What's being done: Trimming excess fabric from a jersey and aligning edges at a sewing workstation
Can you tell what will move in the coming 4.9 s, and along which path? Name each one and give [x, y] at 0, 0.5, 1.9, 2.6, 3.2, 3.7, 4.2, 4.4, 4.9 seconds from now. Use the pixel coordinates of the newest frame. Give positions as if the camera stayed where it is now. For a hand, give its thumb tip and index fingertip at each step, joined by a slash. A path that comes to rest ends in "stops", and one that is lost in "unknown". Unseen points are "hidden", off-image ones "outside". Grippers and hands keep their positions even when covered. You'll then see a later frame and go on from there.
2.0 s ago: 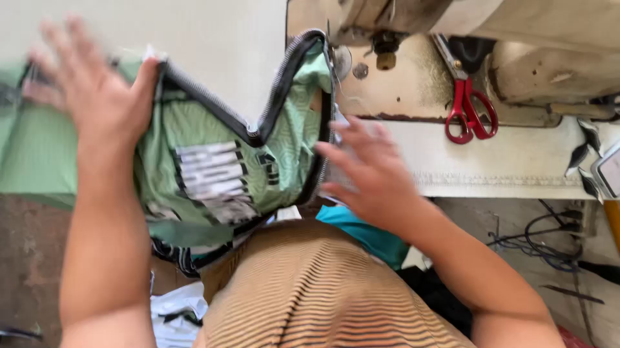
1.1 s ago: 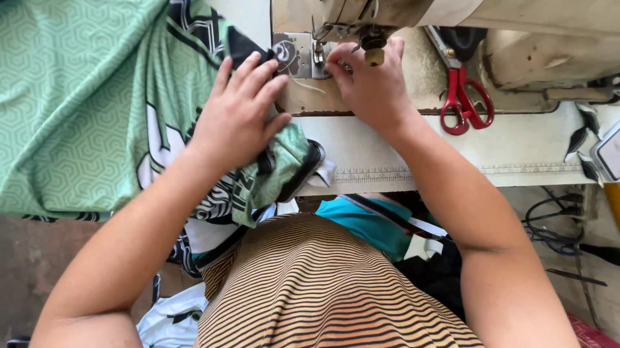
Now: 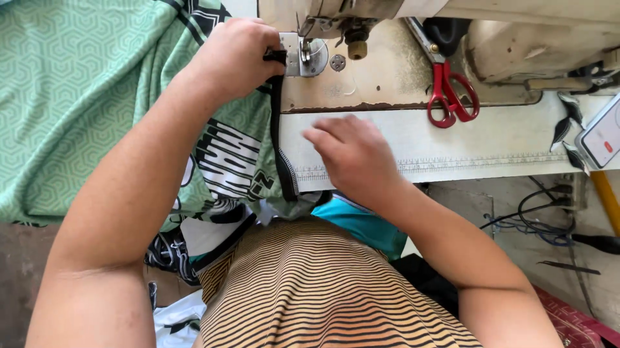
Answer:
green patterned jersey with black trim: [126, 106] [145, 108] [168, 110] [172, 114] [192, 137] [161, 115] [171, 112] [180, 112] [182, 112]
left hand: [282, 71]/[276, 56] [311, 120]/[307, 111] [315, 94]/[312, 66] [319, 87]/[313, 69] [248, 83]/[197, 29] [310, 184]/[296, 190] [313, 112]/[314, 88] [318, 121]/[312, 89] [309, 99]/[302, 75]
right hand: [320, 140]/[305, 131] [314, 147]/[320, 141] [321, 97]/[318, 71] [510, 94]/[522, 82] [313, 211]/[305, 213] [331, 167]/[327, 156] [344, 156]/[333, 154] [342, 158]/[336, 160] [329, 134]/[323, 137]

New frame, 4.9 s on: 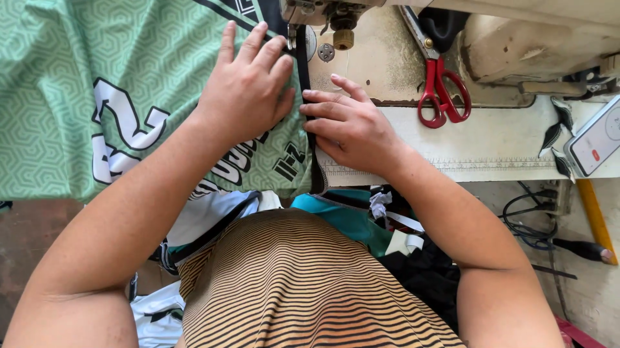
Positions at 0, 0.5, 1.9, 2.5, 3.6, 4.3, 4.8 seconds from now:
left hand: [293, 89]/[285, 62] [291, 114]/[291, 87] [150, 79]/[70, 38] [302, 120]/[293, 85] [296, 117]/[290, 84] [296, 121]/[296, 94] [291, 111]/[298, 97]
right hand: [312, 128]/[305, 130] [315, 143]/[309, 142] [318, 156]/[316, 157] [338, 164]/[332, 167] [316, 143]/[310, 145] [315, 143]/[308, 142] [304, 129]/[302, 130]

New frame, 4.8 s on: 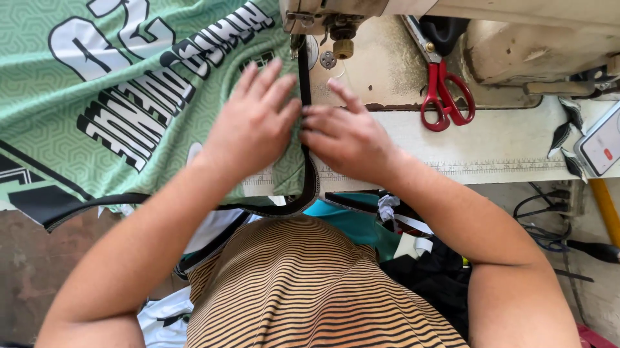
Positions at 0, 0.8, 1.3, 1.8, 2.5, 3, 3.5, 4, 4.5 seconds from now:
green patterned jersey with black trim: [155, 97] [195, 118] [153, 108] [150, 88] [166, 95] [166, 93] [161, 88] [162, 92] [157, 79]
right hand: [306, 135]/[303, 136] [313, 138]/[309, 139] [312, 136]/[309, 138] [312, 138]/[309, 142] [314, 143]/[310, 145] [303, 129]/[299, 128] [306, 124]/[302, 126] [307, 126]/[302, 126] [303, 108]/[297, 108]

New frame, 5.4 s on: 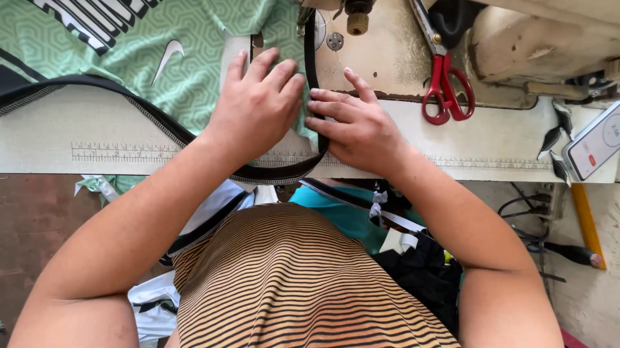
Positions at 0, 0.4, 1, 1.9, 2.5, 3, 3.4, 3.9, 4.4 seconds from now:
green patterned jersey with black trim: [165, 58] [161, 51] [165, 46] [172, 52] [165, 42] [160, 25] [143, 16] [90, 17] [141, 69]
left hand: [300, 93]/[293, 84] [294, 79]/[294, 57] [303, 87]/[298, 70] [296, 80]/[292, 66] [289, 92]/[297, 83] [284, 55]/[293, 51] [285, 26]/[289, 26] [226, 129]/[210, 108] [302, 101]/[292, 60]
right hand: [327, 125]/[307, 125] [312, 109]/[300, 103] [313, 120]/[308, 116] [310, 140]/[305, 137] [317, 140]/[313, 138] [307, 106]/[305, 106] [305, 86]/[301, 86] [300, 73]/[301, 70] [307, 127]/[300, 126]

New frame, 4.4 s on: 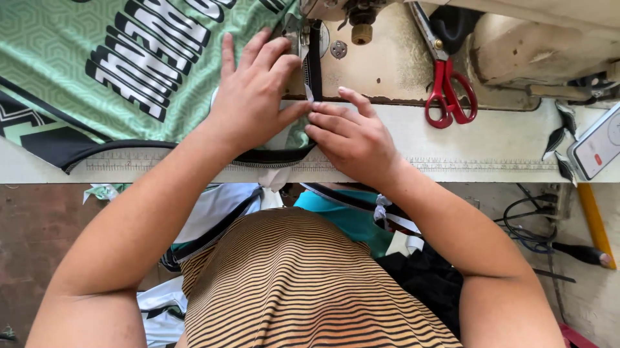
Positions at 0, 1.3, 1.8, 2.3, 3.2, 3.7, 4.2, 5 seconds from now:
green patterned jersey with black trim: [150, 77] [152, 67] [152, 66] [149, 58] [135, 77] [153, 80] [159, 68] [149, 74]
left hand: [307, 105]/[297, 64] [304, 110]/[299, 83] [303, 92]/[295, 59] [299, 74]/[292, 42] [298, 92]/[288, 92] [307, 101]/[300, 93] [304, 88]/[293, 86] [243, 138]/[246, 137]
right hand: [312, 131]/[306, 129] [315, 127]/[312, 127] [316, 106]/[313, 108] [316, 90]/[312, 89] [297, 123]/[290, 123] [315, 136]/[314, 133] [314, 117]/[309, 115] [305, 86]/[300, 81]

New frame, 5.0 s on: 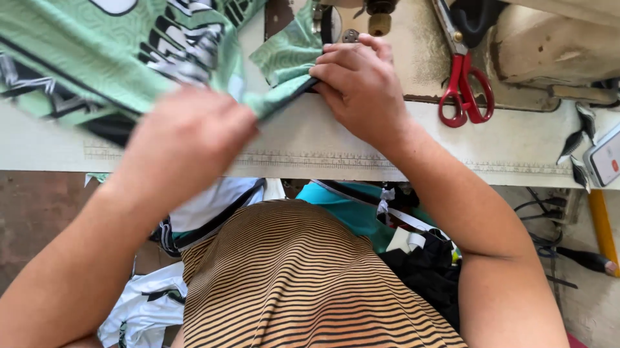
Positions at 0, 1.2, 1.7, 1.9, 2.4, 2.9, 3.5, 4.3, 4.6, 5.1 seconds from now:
green patterned jersey with black trim: [150, 63] [179, 73] [179, 69] [173, 70] [176, 71] [171, 61] [168, 79] [172, 77] [177, 76] [172, 70]
left hand: [248, 133]/[251, 133] [309, 90]/[313, 78] [307, 89]/[313, 68] [304, 79]/[309, 70] [311, 89]/[310, 71] [285, 141]/[261, 129] [299, 123]/[275, 120] [306, 83]/[307, 70] [309, 99]/[309, 74] [310, 75]/[308, 67]
right hand: [315, 80]/[309, 75] [335, 131]/[321, 122] [326, 122]/[317, 115] [324, 114]/[313, 103] [322, 115]/[315, 110] [317, 89]/[309, 83] [320, 146]/[313, 142] [324, 127]/[318, 123] [324, 130]/[319, 127] [312, 108]/[313, 108]

